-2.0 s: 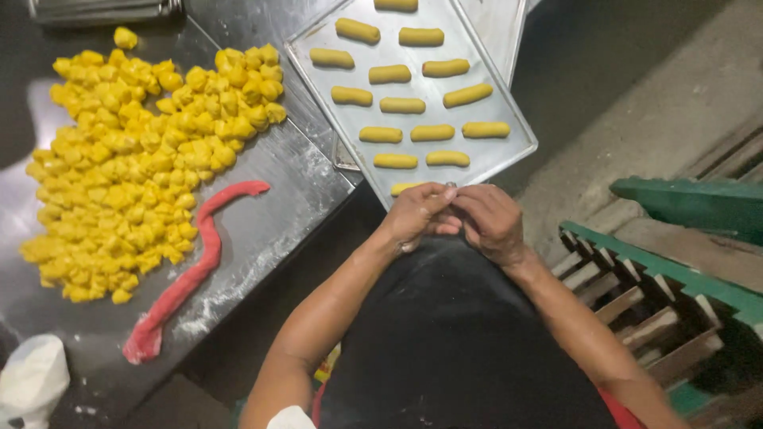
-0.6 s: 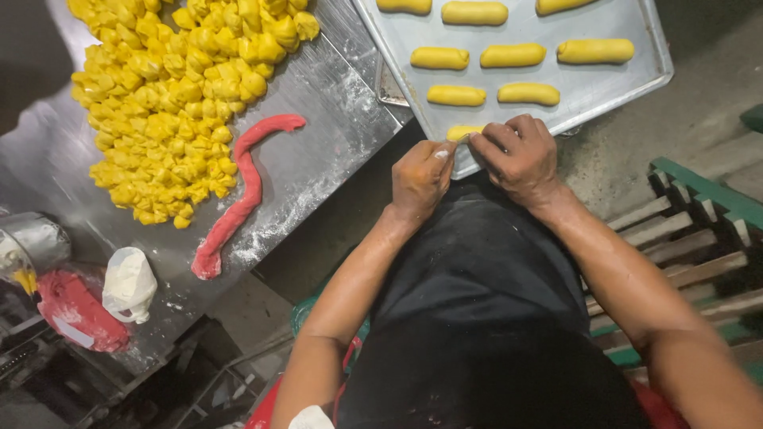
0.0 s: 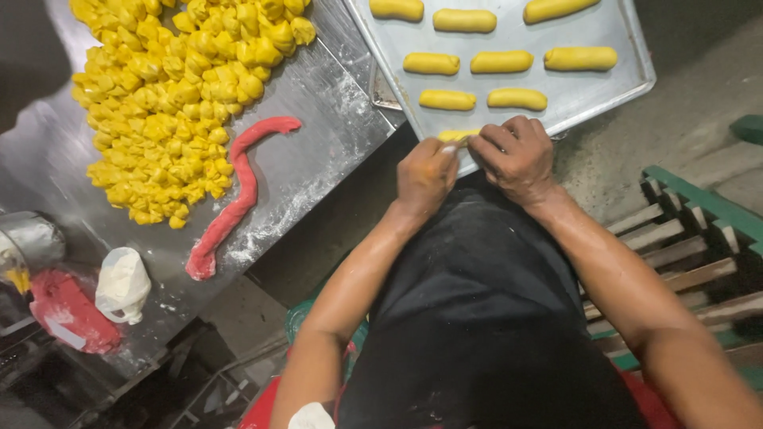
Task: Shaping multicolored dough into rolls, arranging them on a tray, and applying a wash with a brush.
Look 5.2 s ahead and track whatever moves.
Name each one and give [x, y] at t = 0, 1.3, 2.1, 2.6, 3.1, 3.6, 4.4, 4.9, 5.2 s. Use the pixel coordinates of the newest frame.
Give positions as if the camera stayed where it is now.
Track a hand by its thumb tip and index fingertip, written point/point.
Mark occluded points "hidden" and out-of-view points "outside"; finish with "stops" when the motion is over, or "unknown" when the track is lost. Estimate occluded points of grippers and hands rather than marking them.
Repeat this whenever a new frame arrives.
small scoring blade: [459, 143] [529, 99] [586, 52] [570, 76] [482, 86] [437, 93] [441, 114] [495, 56] [492, 64]
left hand: [456, 154]/[454, 152] [515, 114]/[516, 110] [569, 73]/[569, 68] [569, 86]/[571, 82] [474, 106]/[478, 89] [430, 104]/[427, 104] [440, 125]/[436, 124] [487, 70]/[485, 68] [491, 76]/[489, 74]
right hand: [477, 150]/[474, 140] [531, 109]/[540, 95] [588, 69]/[604, 55] [606, 67]/[624, 54] [590, 80]/[607, 65] [443, 111]/[448, 97] [465, 110]/[473, 100] [498, 70]/[507, 57] [508, 66]/[519, 49]

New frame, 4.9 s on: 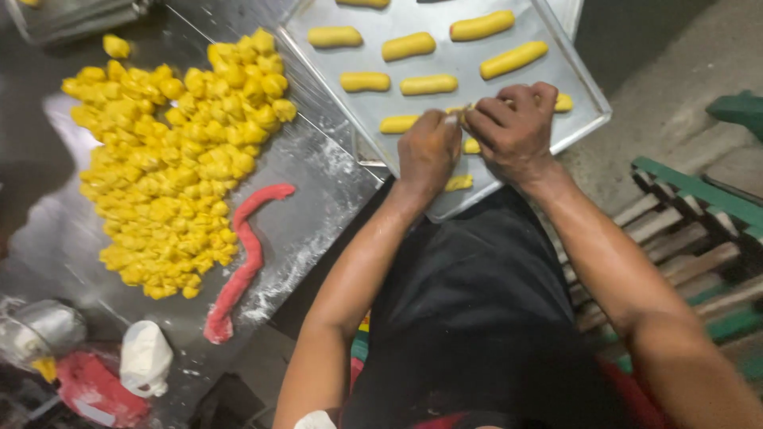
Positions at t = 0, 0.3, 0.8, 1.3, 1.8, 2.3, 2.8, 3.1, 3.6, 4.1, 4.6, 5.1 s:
metal baking tray of dough rolls: [444, 77] [444, 77] [444, 77] [444, 77] [444, 77] [444, 77] [444, 77] [444, 77] [444, 77] [444, 77] [437, 65] [484, 56]
small scoring blade: [460, 113] [459, 120] [469, 121] [392, 118] [386, 141] [413, 93] [416, 89] [433, 85] [502, 61] [509, 69] [388, 127] [351, 125]
left hand: [455, 125]/[453, 125] [459, 130]/[457, 129] [466, 139]/[464, 132] [386, 134]/[385, 131] [393, 146]/[389, 142] [408, 111]/[404, 107] [417, 102]/[413, 99] [429, 102]/[429, 98] [502, 76]/[497, 78] [517, 82]/[513, 79] [414, 130]/[411, 121] [364, 127]/[361, 117]
right hand: [465, 125]/[470, 114] [473, 121]/[480, 106] [485, 116]/[492, 107] [399, 131]/[401, 119] [407, 127]/[411, 118] [425, 98]/[430, 88] [434, 85]/[440, 74] [451, 88]/[455, 81] [514, 65]/[524, 55] [539, 54]/[549, 46] [599, 98]/[608, 80] [653, 62]/[677, 33]

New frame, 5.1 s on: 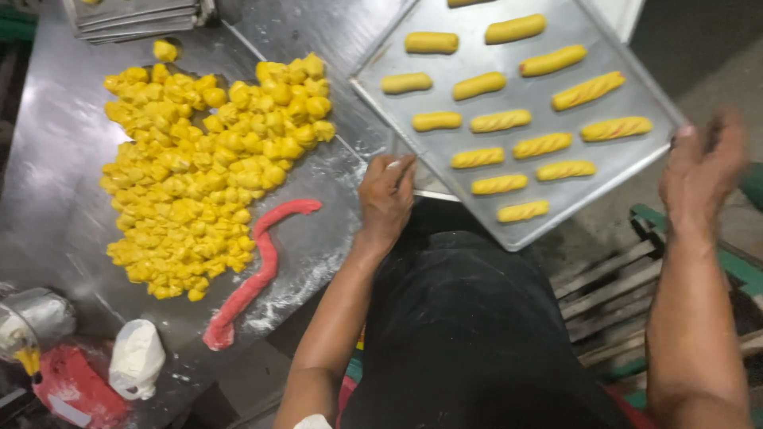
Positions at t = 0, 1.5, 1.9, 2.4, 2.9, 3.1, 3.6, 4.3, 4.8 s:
small scoring blade: [398, 162] [413, 143] [395, 79] [388, 94] [419, 39] [400, 53] [437, 32] outside [474, 1]
left hand: [410, 165]/[409, 156] [422, 148]/[420, 140] [394, 95]/[393, 87] [398, 102]/[395, 93] [417, 53]/[414, 50] [406, 58]/[404, 53] [432, 50]/[432, 42] outside [481, 18]/[479, 8]
right hand: [680, 134]/[704, 112] [455, 122]/[460, 117] [406, 86]/[410, 77] [419, 80]/[425, 72] [436, 48]/[440, 35] [439, 42]/[444, 33] [456, 42]/[458, 35] outside outside

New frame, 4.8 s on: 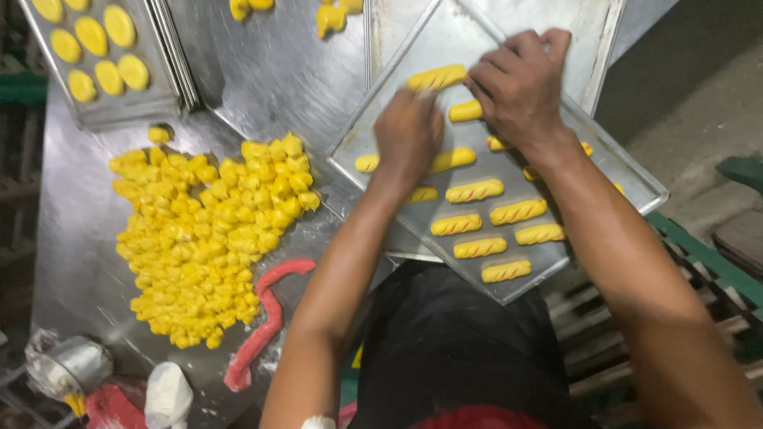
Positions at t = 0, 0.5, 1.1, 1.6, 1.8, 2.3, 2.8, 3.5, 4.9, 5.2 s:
small scoring blade: [432, 92] [459, 126] [462, 140] [424, 179] [440, 169] [445, 172] [510, 144] [536, 136] [433, 309] [365, 310]
left hand: [440, 106]/[437, 98] [466, 137]/[464, 128] [460, 150]/[459, 141] [431, 188]/[427, 183] [442, 180]/[439, 175] [451, 185]/[448, 181] [508, 161]/[505, 159] [533, 155]/[529, 153] [425, 314]/[424, 301] [374, 309]/[373, 306]
right hand: [478, 84]/[480, 80] [496, 116]/[503, 105] [512, 115]/[519, 116] [451, 171]/[454, 163] [456, 169]/[459, 163] [475, 164]/[479, 162] [526, 145]/[535, 140] [544, 137]/[557, 135] [448, 320]/[449, 303] [456, 309]/[452, 292]

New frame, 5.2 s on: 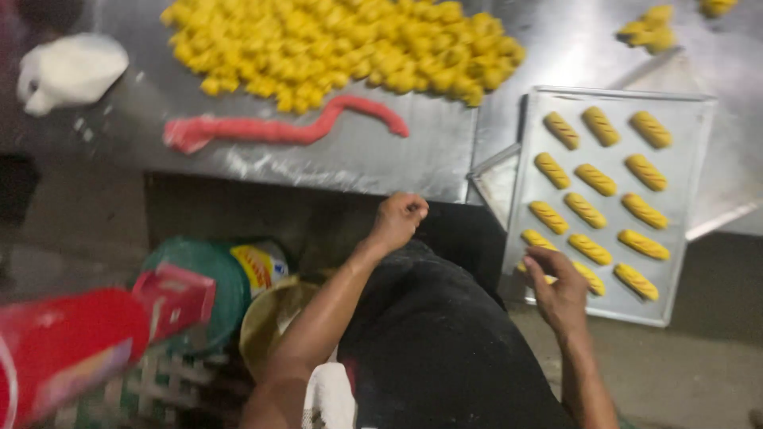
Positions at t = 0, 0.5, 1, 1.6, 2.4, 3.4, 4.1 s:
small scoring blade: [416, 207] [239, 124] [224, 89] [207, 80] hidden hidden outside
left hand: [425, 213]/[425, 211] [237, 124]/[232, 126] [222, 91]/[216, 91] [209, 81]/[206, 75] [450, 172]/[458, 163] outside outside
right hand: [526, 261]/[529, 250] [478, 220]/[483, 211] [397, 184]/[405, 177] [407, 205]/[401, 193] [485, 341]/[488, 348] outside outside

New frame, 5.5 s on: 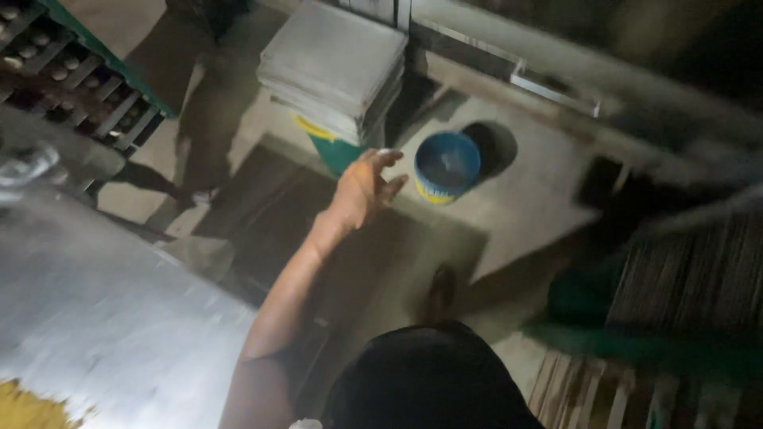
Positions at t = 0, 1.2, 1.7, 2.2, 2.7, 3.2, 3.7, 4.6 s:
red plastic dipper cup: hidden [62, 78] [169, 206] [284, 343] [392, 308] outside outside outside
yellow-handled pastry brush: hidden hidden hidden [331, 330] [406, 296] outside outside outside

